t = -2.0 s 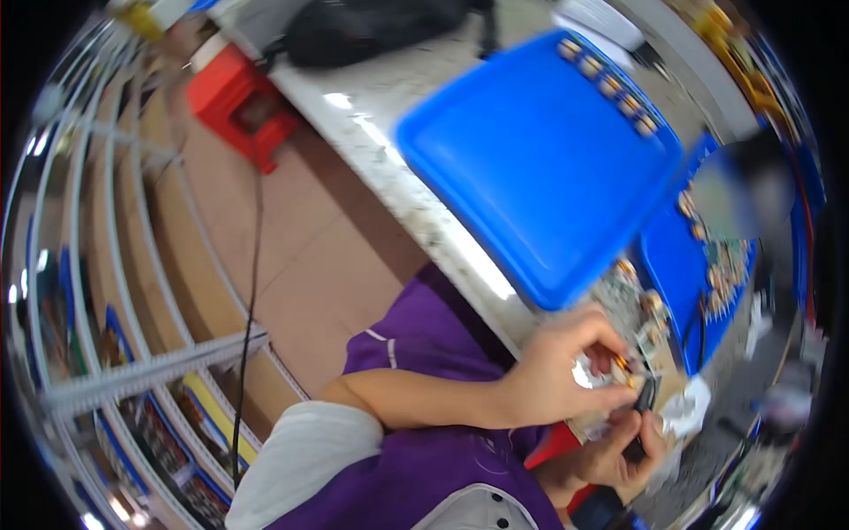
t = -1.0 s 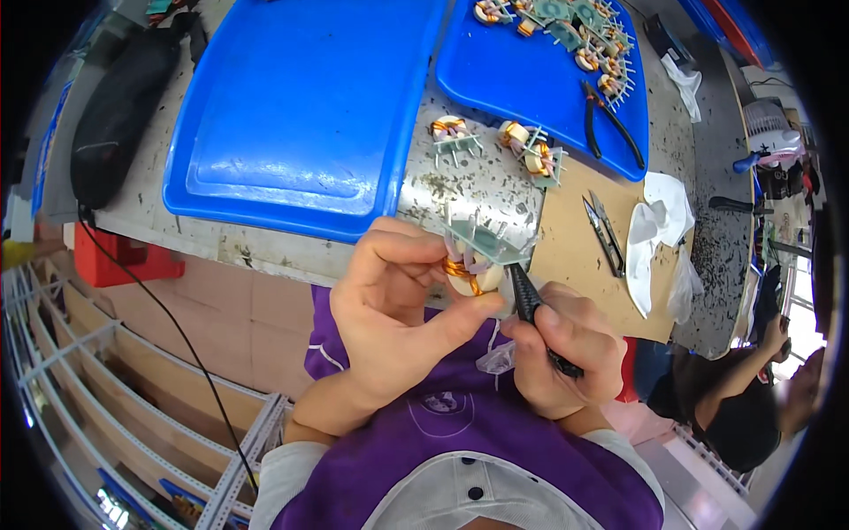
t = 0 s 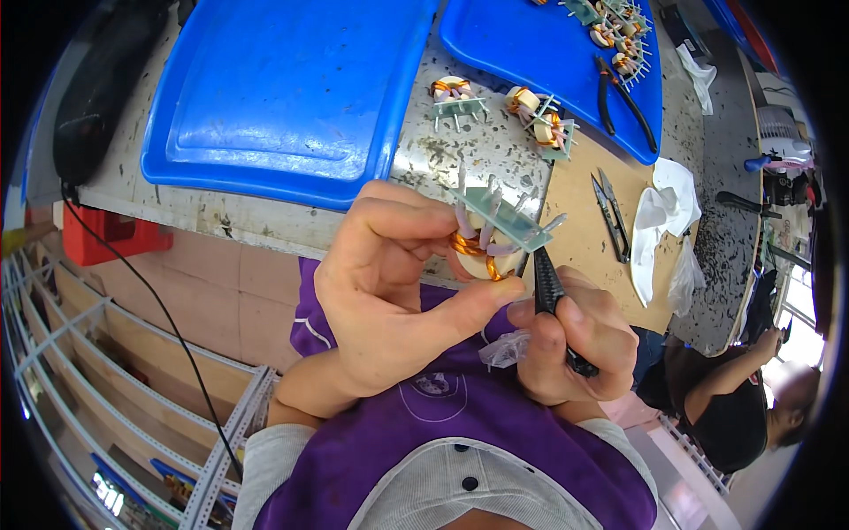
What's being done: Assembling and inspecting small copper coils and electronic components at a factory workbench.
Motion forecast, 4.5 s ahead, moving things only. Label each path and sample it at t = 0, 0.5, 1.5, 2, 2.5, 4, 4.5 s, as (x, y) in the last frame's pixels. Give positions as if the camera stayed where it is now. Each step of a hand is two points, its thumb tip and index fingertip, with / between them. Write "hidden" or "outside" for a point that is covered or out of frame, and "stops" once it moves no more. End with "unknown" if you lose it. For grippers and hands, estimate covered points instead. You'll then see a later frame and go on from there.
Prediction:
copper coil on green pin board: (491, 238) (504, 231) (536, 210) (534, 212) (541, 214) (534, 212) (545, 211)
black cone-shaped glue bag: (553, 302) (562, 298) (576, 278) (579, 286) (578, 292) (573, 275) (585, 271)
left hand: (502, 300)/(446, 221) (513, 297)/(460, 209) (493, 226)/(514, 206) (492, 231)/(511, 208) (502, 216)/(523, 207) (491, 208)/(522, 208) (502, 213)/(524, 204)
right hand: (496, 323)/(563, 304) (504, 322)/(573, 303) (513, 315)/(582, 283) (508, 319)/(581, 296) (506, 324)/(574, 303) (517, 307)/(576, 288) (523, 307)/(594, 284)

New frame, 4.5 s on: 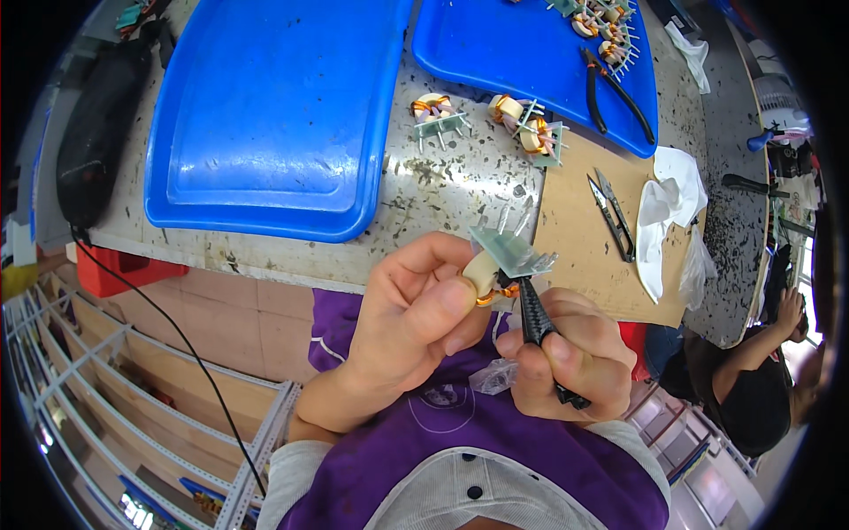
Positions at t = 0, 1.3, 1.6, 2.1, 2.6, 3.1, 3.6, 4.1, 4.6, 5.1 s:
copper coil on green pin board: (500, 266) (497, 261) (496, 265) (500, 276) (509, 264) (509, 268) (510, 265) (512, 283) (499, 280) (501, 268)
black cone-shaped glue bag: (539, 327) (547, 318) (547, 322) (551, 331) (552, 329) (555, 327) (580, 342) (598, 279) (585, 278) (596, 382)
left hand: (441, 289)/(488, 251) (440, 258)/(505, 265) (439, 267)/(498, 266) (445, 290)/(498, 267) (441, 252)/(511, 271) (434, 239)/(521, 273) (448, 248)/(521, 276) (449, 255)/(513, 291) (495, 328)/(461, 263) (487, 307)/(460, 254)
right hand: (481, 360)/(543, 345) (493, 346)/(552, 328) (498, 350)/(556, 335) (501, 358)/(565, 347) (504, 353)/(568, 340) (502, 347)/(568, 338) (530, 359)/(591, 340) (555, 292)/(613, 270) (610, 326)/(610, 266) (575, 439)/(616, 379)

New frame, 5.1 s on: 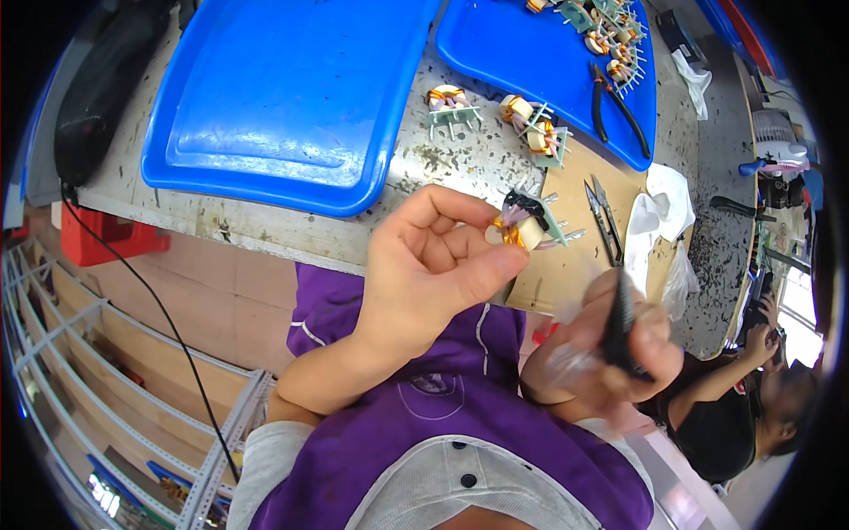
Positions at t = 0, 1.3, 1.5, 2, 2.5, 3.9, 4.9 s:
copper coil on green pin board: (525, 223) (509, 234) (511, 230) (526, 215) (609, 199) (574, 222) (573, 225)
black cone-shaped glue bag: (620, 331) (555, 294) (561, 294) (571, 286) (665, 258) (619, 283) (620, 285)
left hand: (512, 259)/(484, 209) (506, 270)/(474, 227) (508, 268)/(475, 223) (525, 259)/(483, 198) (612, 242)/(592, 173) (570, 276)/(548, 197) (566, 282)/(540, 199)
right hand: (602, 393)/(639, 326) (503, 327)/(570, 307) (510, 323)/(577, 306) (518, 315)/(580, 294) (641, 274)/(681, 254) (574, 304)/(633, 282) (564, 303)/(636, 286)

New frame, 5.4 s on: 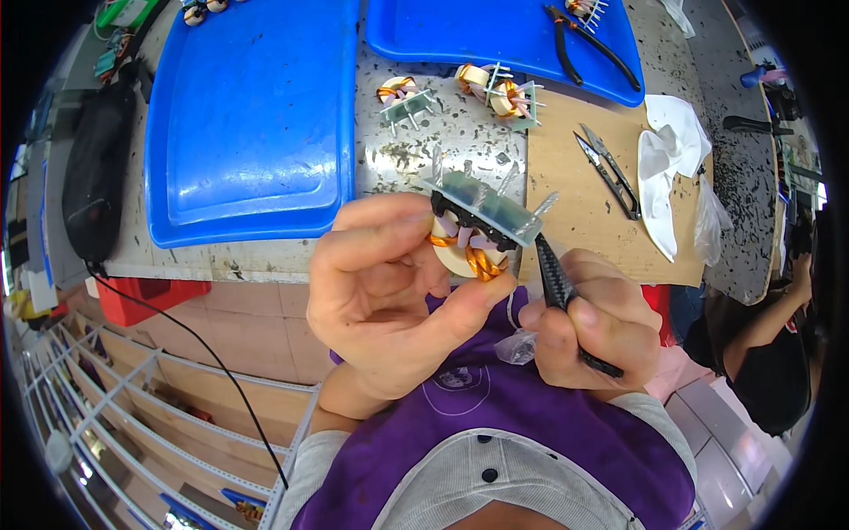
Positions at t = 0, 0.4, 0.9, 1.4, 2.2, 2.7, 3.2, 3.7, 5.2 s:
copper coil on green pin board: (478, 231) (483, 222) (511, 222) (517, 212) (517, 202) (516, 207) (517, 206) (517, 207) (490, 194)
black cone-shaped glue bag: (560, 293) (551, 294) (562, 286) (571, 279) (571, 264) (575, 264) (579, 264) (581, 266) (643, 302)
left hand: (495, 291)/(407, 221) (493, 290)/(419, 211) (463, 249)/(499, 211) (477, 226)/(506, 214) (472, 220)/(512, 204) (467, 235)/(505, 207) (456, 229)/(507, 204) (459, 222)/(507, 210) (397, 186)/(513, 211)
right hand: (499, 320)/(562, 305) (494, 324)/(558, 309) (498, 324)/(560, 303) (534, 303)/(587, 293) (523, 295)/(581, 270) (551, 294)/(603, 274) (556, 291)/(605, 272) (538, 294)/(602, 271) (617, 377)/(651, 288)

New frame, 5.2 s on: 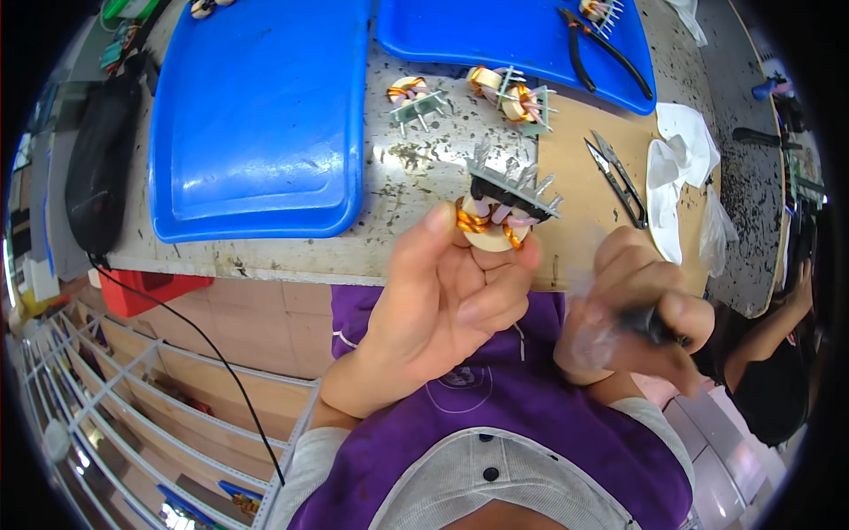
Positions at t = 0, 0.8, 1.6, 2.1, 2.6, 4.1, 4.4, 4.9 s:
copper coil on green pin board: (501, 209) (319, 277) (345, 274) (363, 263) (384, 246) (387, 209) (401, 219) (442, 237)
black cone-shaped glue bag: (646, 323) (633, 248) (430, 346) (440, 330) (448, 320) (499, 331) (485, 319) (498, 309)
left hand: (408, 197)/(523, 226) (408, 288)/(322, 239) (407, 297)/(347, 281) (413, 281)/(369, 277) (425, 271)/(385, 267) (433, 249)/(369, 199) (377, 226)/(452, 214) (396, 229)/(494, 247)
right hand: (616, 393)/(654, 311) (661, 299)/(659, 229) (400, 370)/(421, 363) (411, 357)/(437, 342) (420, 340)/(449, 328) (456, 372)/(486, 334) (439, 378)/(490, 339) (457, 337)/(503, 324)

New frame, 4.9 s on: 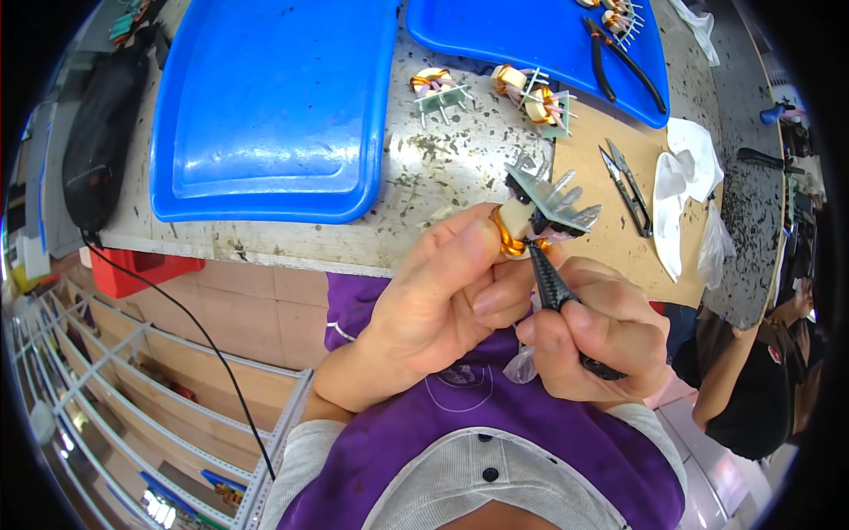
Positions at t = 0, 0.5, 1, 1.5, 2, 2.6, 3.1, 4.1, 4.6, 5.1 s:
copper coil on green pin board: (533, 215) (546, 205) (530, 194) (529, 195) outside hidden hidden hidden hidden hidden
black cone-shaped glue bag: (557, 297) (570, 284) (568, 276) (553, 275) (652, 375) (805, 194) (775, 165) (605, 375) (513, 360) (513, 349)
copper coil on green pin board: (512, 82) (512, 82) (512, 82) (512, 82) (512, 82) (512, 82) (522, 82) (516, 222) (496, 227) (494, 232)
left hand: (461, 207)/(547, 236) (476, 207)/(553, 225) (467, 196)/(537, 208) (473, 207)/(545, 224) (307, 1)/outside unknown
right hand: (507, 326)/(568, 311) (522, 314)/(586, 298) (546, 300)/(601, 291) (513, 287)/(571, 287) (603, 407)/(683, 381) unknown

